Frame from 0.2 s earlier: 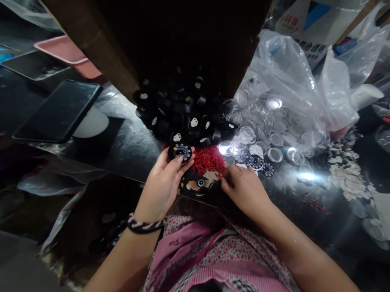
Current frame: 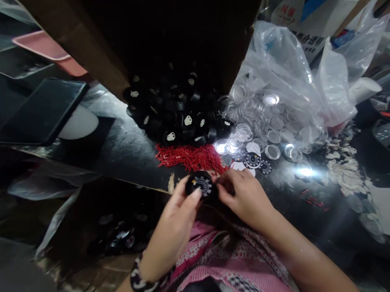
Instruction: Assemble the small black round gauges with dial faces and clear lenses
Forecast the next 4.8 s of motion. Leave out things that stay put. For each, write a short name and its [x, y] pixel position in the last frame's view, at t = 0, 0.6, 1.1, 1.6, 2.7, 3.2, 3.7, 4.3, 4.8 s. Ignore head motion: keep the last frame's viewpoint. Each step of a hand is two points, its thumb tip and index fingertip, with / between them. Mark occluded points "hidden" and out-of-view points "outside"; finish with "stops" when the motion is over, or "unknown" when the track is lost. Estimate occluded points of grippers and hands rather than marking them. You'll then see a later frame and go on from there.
black round gauge housing: [199, 185] [219, 180] [221, 187] [217, 182] [228, 189] [220, 183] [224, 194] hidden hidden
black numbered dial face: [200, 187] [222, 181] [225, 189] [219, 181] [229, 190] hidden hidden hidden hidden
red gauge needle: hidden hidden [225, 192] [221, 185] [228, 189] hidden hidden hidden hidden
clear round lens: hidden hidden hidden hidden [265, 141] [221, 181] [224, 193] hidden hidden
left hand: [196, 181]/[197, 169] [223, 184]/[222, 172] [224, 192]/[223, 182] [221, 189]/[219, 173] [230, 184]/[228, 178] [222, 182]/[224, 172] [228, 196]/[228, 182] [168, 138]/[160, 126] [179, 136]/[171, 129]
right hand: [222, 183]/[223, 184] [230, 186]/[228, 190] [231, 193]/[234, 202] [229, 190]/[228, 191] [263, 140]/[263, 135] [233, 184]/[222, 171] [229, 170]/[226, 186] [220, 194]/[218, 201] [253, 164]/[256, 152]

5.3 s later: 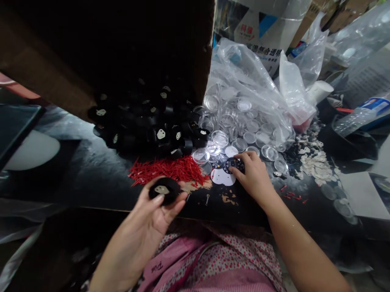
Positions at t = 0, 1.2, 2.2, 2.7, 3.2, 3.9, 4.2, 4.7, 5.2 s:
black round gauge housing: [165, 191] [206, 197] [175, 196] [180, 191] [190, 195] [196, 192] [197, 190] [200, 188] [195, 185]
black numbered dial face: [235, 165] [209, 198] [176, 196] [181, 190] [193, 196] [198, 192] [199, 193] [202, 188] [195, 185]
red gauge needle: hidden hidden hidden [190, 200] [195, 200] [199, 194] [200, 192] [201, 188] hidden
clear round lens: hidden hidden hidden hidden hidden hidden hidden [244, 145] [196, 184]
left hand: [162, 189]/[161, 179] [209, 200]/[208, 185] [174, 197]/[182, 188] [179, 196]/[175, 181] [196, 199]/[191, 191] [193, 198]/[194, 183] [194, 196]/[194, 183] [193, 194]/[194, 179] [189, 184]/[197, 180]
right hand: [232, 167]/[235, 157] [211, 192]/[214, 186] [196, 193]/[195, 194] [196, 198]/[196, 202] [202, 198]/[203, 205] [201, 193]/[200, 194] [207, 184]/[205, 185] [240, 145]/[239, 141] [203, 198]/[195, 188]

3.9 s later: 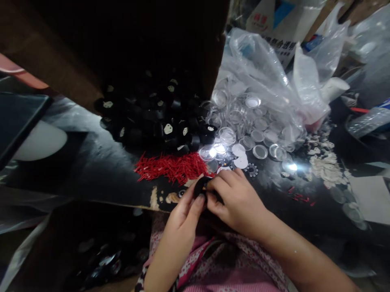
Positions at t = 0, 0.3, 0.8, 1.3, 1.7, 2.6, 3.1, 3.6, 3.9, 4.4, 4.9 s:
black round gauge housing: [204, 189] [205, 188] [207, 185] [205, 182] [214, 200] hidden hidden hidden hidden hidden hidden
black round gauge housing: hidden hidden hidden hidden hidden hidden [111, 133] [192, 206] [193, 201] [190, 190] [208, 190]
black numbered dial face: hidden hidden hidden hidden hidden hidden hidden hidden [240, 163] [222, 180] [212, 190]
clear round lens: hidden hidden [253, 143] [205, 182] [214, 199] hidden hidden hidden hidden hidden hidden
left hand: [201, 196]/[202, 180] [203, 194]/[201, 179] [201, 191]/[201, 176] [198, 181]/[206, 177] [219, 203]/[217, 183] [133, 242]/[134, 221] [121, 131]/[108, 122] [196, 211]/[197, 192] [180, 193]/[193, 183] [180, 184]/[194, 176] [205, 195]/[206, 180]
right hand: [210, 190]/[209, 192] [216, 181]/[214, 183] [249, 143]/[248, 139] [213, 196]/[205, 186] [216, 172]/[217, 189] [205, 187]/[206, 196] [204, 201]/[204, 210] [225, 186]/[214, 183] [240, 165]/[245, 158] [224, 178]/[220, 171] [216, 184]/[217, 183]

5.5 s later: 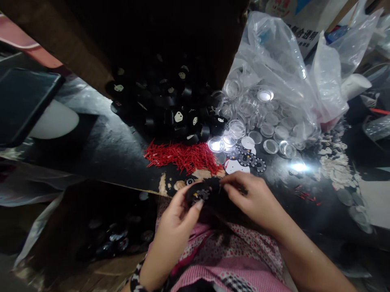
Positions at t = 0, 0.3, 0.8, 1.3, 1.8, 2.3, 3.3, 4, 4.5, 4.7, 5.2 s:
black round gauge housing: [199, 194] [197, 186] [191, 182] [197, 180] [193, 176] [206, 173] [210, 182] [212, 179] [213, 178] [216, 181] [210, 179]
black numbered dial face: [200, 195] [197, 186] [191, 182] [197, 180] [194, 176] [209, 173] [215, 184] [213, 180] [215, 179] [218, 181] [211, 173]
red gauge needle: hidden hidden hidden hidden [217, 174] [210, 177] [215, 187] [215, 181] [214, 179] [217, 180] hidden
clear round lens: hidden hidden hidden hidden hidden hidden hidden hidden hidden [260, 138] [212, 174]
left hand: [204, 200]/[202, 186] [196, 185]/[197, 176] [190, 182]/[193, 173] [195, 181]/[195, 169] [191, 176]/[197, 168] [208, 178]/[205, 164] [213, 189]/[210, 180] [209, 184]/[208, 169] [207, 179]/[207, 169] [209, 180]/[208, 170] [209, 174]/[216, 168]
right hand: [226, 186]/[221, 183] [219, 166]/[222, 167] [222, 173]/[222, 174] [214, 179]/[217, 179] [222, 177]/[223, 179] [216, 178]/[216, 180] [222, 187]/[223, 194] [219, 181]/[216, 183] [249, 145]/[248, 144] [259, 137]/[259, 134] [221, 191]/[214, 185]

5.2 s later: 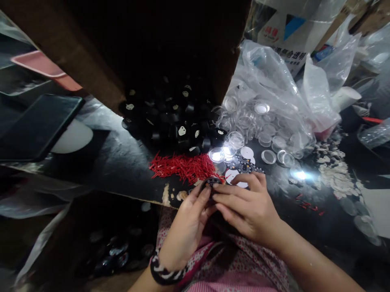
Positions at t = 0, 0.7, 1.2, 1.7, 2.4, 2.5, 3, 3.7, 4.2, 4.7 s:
black round gauge housing: [210, 189] [154, 226] hidden hidden hidden hidden hidden hidden hidden hidden
black round gauge housing: hidden hidden [152, 134] [197, 198] [212, 196] [213, 196] [216, 181] [215, 182] [221, 192] [202, 202]
black numbered dial face: hidden hidden hidden hidden hidden hidden [246, 167] [225, 189] [224, 196] [204, 203]
clear round lens: [212, 184] [154, 225] hidden hidden hidden hidden hidden hidden hidden hidden
left hand: [210, 184]/[216, 178] [163, 227]/[163, 211] [160, 137]/[147, 124] [188, 186]/[195, 180] [204, 187]/[215, 184] [205, 187]/[215, 184] [207, 174]/[215, 171] [207, 180]/[213, 172] [220, 194]/[221, 181] [203, 203]/[202, 191]
right hand: [221, 201]/[214, 195] [213, 186]/[213, 194] [210, 200]/[210, 208] [242, 174]/[246, 164] [241, 161]/[247, 149] [241, 164]/[245, 155] [237, 168]/[241, 157] [230, 184]/[229, 180] [227, 187]/[230, 184] [229, 184]/[228, 185]

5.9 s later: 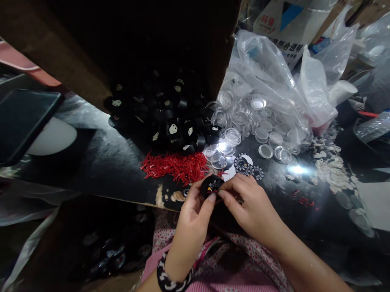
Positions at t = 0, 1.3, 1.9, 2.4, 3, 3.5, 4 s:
black round gauge housing: [211, 186] [214, 188] [221, 177] [231, 176] [239, 185] [238, 181] [228, 195]
black numbered dial face: [214, 187] [217, 189] [221, 177] [232, 176] [240, 186] [240, 181] [229, 195]
red gauge needle: [216, 191] hidden [220, 176] [231, 176] [239, 186] [238, 181] [228, 195]
clear round lens: hidden hidden [238, 176] [248, 180] [251, 186] [260, 167] [260, 167]
left hand: [215, 191]/[213, 180] [214, 192]/[214, 181] [208, 176]/[219, 167] [220, 175]/[228, 164] [232, 183]/[236, 174] [231, 179]/[235, 171] [222, 191]/[224, 185]
right hand: [222, 192]/[222, 196] [225, 188]/[224, 190] [246, 177]/[242, 159] [255, 185]/[248, 170] [259, 184]/[252, 176] [277, 163]/[277, 154] [282, 159]/[284, 148]

